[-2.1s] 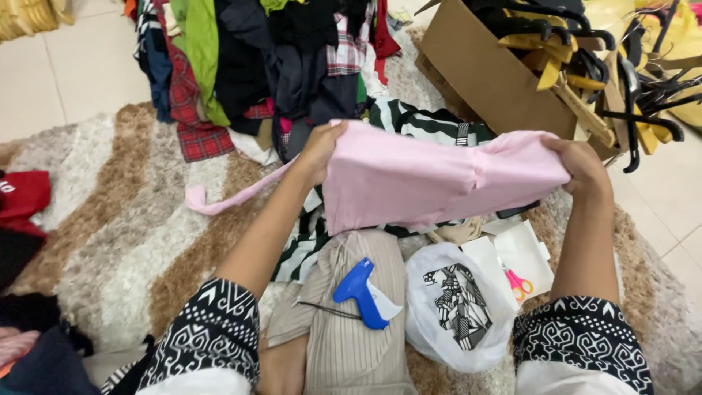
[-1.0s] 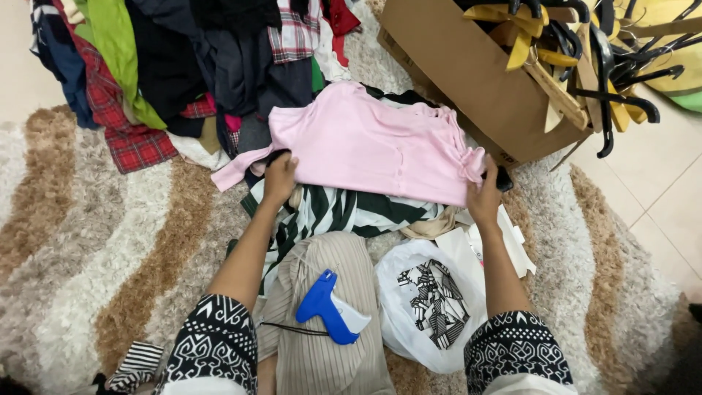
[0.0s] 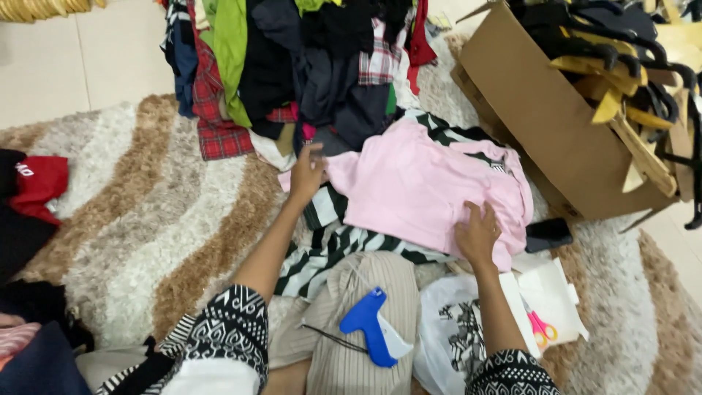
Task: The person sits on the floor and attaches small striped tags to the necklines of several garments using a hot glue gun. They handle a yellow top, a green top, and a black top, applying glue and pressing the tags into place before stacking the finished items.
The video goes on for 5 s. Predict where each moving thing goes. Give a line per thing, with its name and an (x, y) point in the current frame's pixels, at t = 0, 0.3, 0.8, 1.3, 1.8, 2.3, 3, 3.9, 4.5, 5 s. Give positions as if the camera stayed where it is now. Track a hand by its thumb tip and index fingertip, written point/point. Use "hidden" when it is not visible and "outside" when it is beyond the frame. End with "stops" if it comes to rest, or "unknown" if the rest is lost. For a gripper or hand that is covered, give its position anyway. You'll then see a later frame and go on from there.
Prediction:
yellow top: (316, 3) (316, 3) outside outside outside (317, 76) (246, 208) (210, 213) (238, 276) (237, 275)
left hand: (320, 160)/(321, 146) (325, 66)/(333, 62) (329, 12)/(322, 10) (277, 53)/(300, 36) (301, 154)/(308, 141) (317, 125)/(329, 129) (239, 222)/(231, 209) (190, 260)/(198, 247) (201, 363)/(191, 345) (279, 243)/(271, 224)
right hand: (458, 225)/(467, 202) (419, 209)/(418, 194) (413, 212)/(408, 200) (374, 109)/(370, 97) (382, 54)/(376, 52) (349, 150)/(329, 175) (323, 153)/(298, 159) (311, 214)/(301, 207) (337, 287)/(333, 266) (286, 239)/(280, 214)

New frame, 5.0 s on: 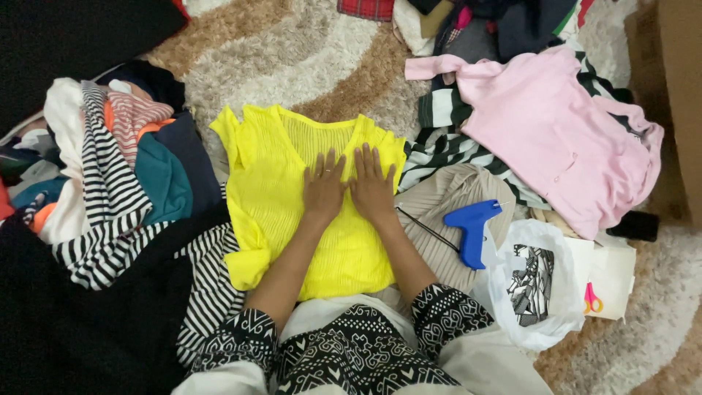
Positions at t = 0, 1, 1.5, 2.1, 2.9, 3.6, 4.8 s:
yellow top: (315, 208) (315, 206) (306, 205) (308, 198) (308, 206) (315, 207) (313, 231)
small striped tag: hidden hidden hidden hidden (560, 266) (543, 246) (390, 189)
left hand: (346, 180)/(343, 157) (341, 178)/(340, 172) (351, 181)/(344, 175) (345, 184)/(341, 178) (347, 185)/(344, 179) (353, 184)/(349, 176) (376, 136)/(368, 135)
right hand: (353, 179)/(356, 149) (358, 181)/(353, 157) (491, 229)/(491, 218) (538, 263)/(556, 259) (555, 259)/(570, 254) (574, 236)/(543, 210) (400, 189)/(402, 173)

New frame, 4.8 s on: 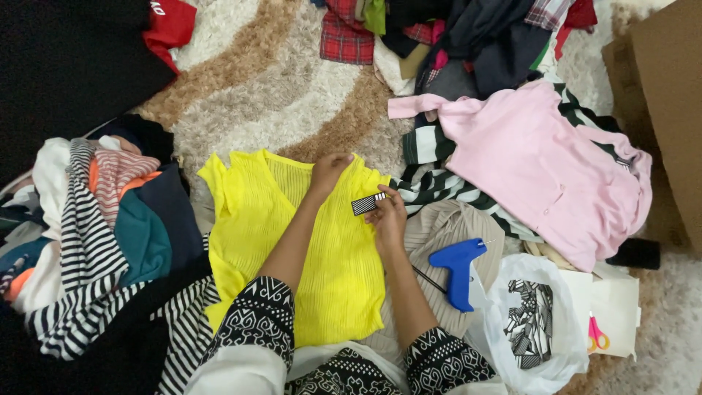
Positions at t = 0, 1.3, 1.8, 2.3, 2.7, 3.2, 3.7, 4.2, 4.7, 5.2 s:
small striped tag: (369, 203) (354, 242) stops
left hand: (355, 154)/(349, 153) (329, 207)/(333, 180) (328, 205)/(331, 183) (327, 205)/(324, 184) (335, 210)/(326, 189) (337, 211)/(332, 188) (335, 208)/(330, 190) (335, 213)/(320, 190) (331, 211)/(317, 193) (301, 193)/(295, 190)
right hand: (378, 202)/(380, 188) (332, 216)/(340, 204) (329, 216)/(335, 207) (333, 213)/(336, 207) (335, 212)/(337, 206) (336, 210)/(338, 207) (336, 211)/(340, 210) (336, 214)/(341, 211) (334, 215)/(338, 213) (329, 219)/(331, 215)

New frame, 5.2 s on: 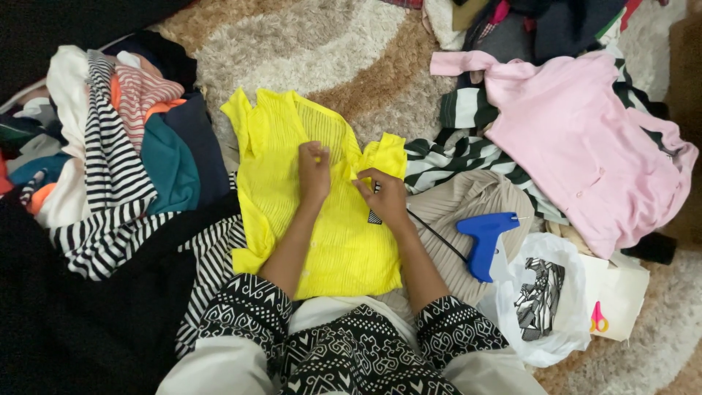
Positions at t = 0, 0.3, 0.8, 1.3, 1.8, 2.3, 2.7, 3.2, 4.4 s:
small striped tag: (375, 205) (374, 205) (385, 205) (390, 201) (385, 206) (384, 206) (384, 206) (379, 187) (371, 174)
left hand: (324, 148)/(318, 144) (350, 157)/(346, 154) (360, 155)/(360, 155) (363, 160)/(357, 161) (373, 171)/(368, 160) (370, 165)/(368, 162) (373, 169)/(365, 161) (361, 165)/(358, 154) (360, 167)/(358, 152)
right hand: (354, 178)/(357, 174) (352, 185)/(362, 169) (379, 174)/(385, 169) (394, 177)/(401, 156) (380, 164)/(376, 164) (380, 163)/(377, 172) (383, 161)/(378, 164) (391, 157)/(383, 177) (371, 171)/(380, 176)

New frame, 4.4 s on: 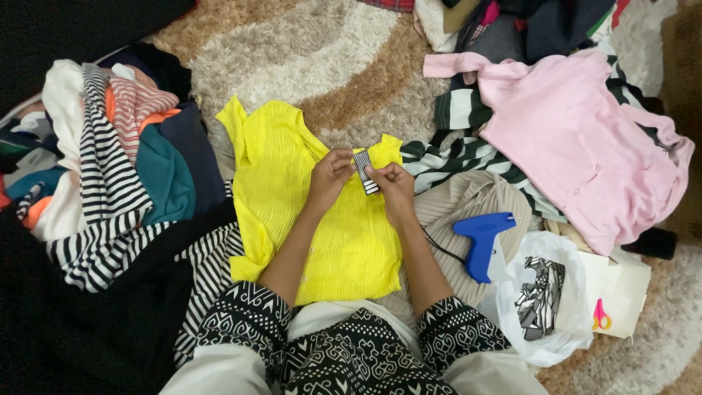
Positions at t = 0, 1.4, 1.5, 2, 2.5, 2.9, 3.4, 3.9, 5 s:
small striped tag: (366, 172) (363, 174) (363, 175) (358, 181) (361, 180) (373, 178) (369, 188) (373, 184) (367, 182)
left hand: (355, 165)/(353, 151) (353, 164)/(345, 129) (353, 164)/(345, 131) (354, 170)/(355, 138) (354, 166)/(362, 151) (350, 162)/(351, 148) (356, 167)/(360, 150) (360, 168)/(359, 167) (355, 171)/(358, 164)
right hand: (366, 169)/(375, 174) (360, 171)/(370, 173) (360, 171)/(371, 173) (362, 170)/(372, 165) (358, 174)/(366, 163) (378, 175)/(386, 170) (366, 168)/(363, 168) (381, 162)/(368, 162) (363, 171)/(369, 163)

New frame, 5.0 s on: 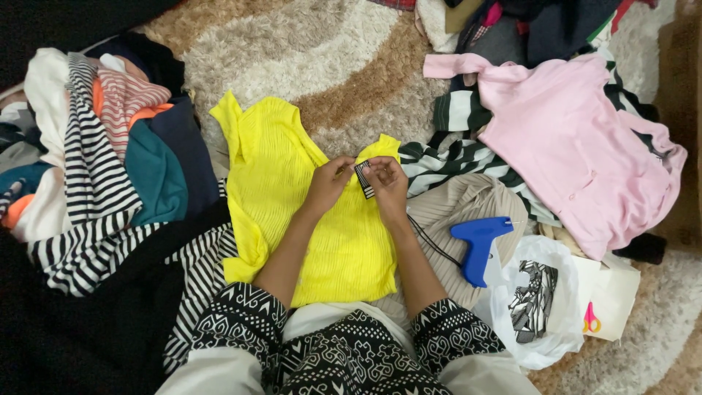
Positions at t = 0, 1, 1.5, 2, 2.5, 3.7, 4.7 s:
small striped tag: (366, 179) (355, 180) (354, 184) (354, 182) (354, 184) (349, 179) (348, 180)
blue tagging gun: (479, 245) (479, 245) (479, 245) (479, 245) (479, 245) (376, 197) (372, 197)
right hand: (363, 168)/(369, 160) (363, 167)/(363, 158) (364, 168)/(367, 164) (364, 168)/(368, 164) (399, 196)/(395, 182) (368, 183)/(363, 184) (359, 184)/(360, 187)

